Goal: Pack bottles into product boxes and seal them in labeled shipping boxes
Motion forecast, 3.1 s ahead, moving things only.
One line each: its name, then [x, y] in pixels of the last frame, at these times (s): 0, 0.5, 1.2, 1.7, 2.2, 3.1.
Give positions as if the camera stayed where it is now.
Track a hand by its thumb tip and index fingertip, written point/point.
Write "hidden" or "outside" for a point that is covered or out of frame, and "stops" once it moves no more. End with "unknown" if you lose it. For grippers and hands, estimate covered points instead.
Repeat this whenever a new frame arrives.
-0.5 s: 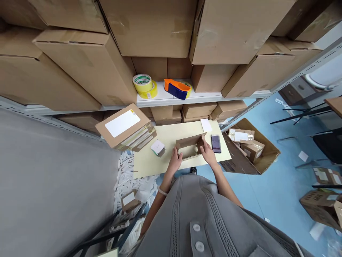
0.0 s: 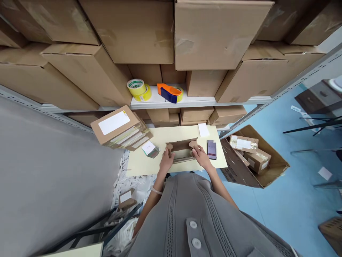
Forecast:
left hand: [174, 154]/[167, 149] [176, 158]/[174, 155] [173, 157]/[172, 154] [180, 151]/[180, 140] [183, 158]/[183, 147] [185, 161]/[182, 147]
right hand: [194, 151]/[192, 148] [194, 150]/[193, 147] [192, 146]/[192, 145] [195, 146]/[194, 144] [201, 146]/[199, 145] [176, 98]/[174, 95]

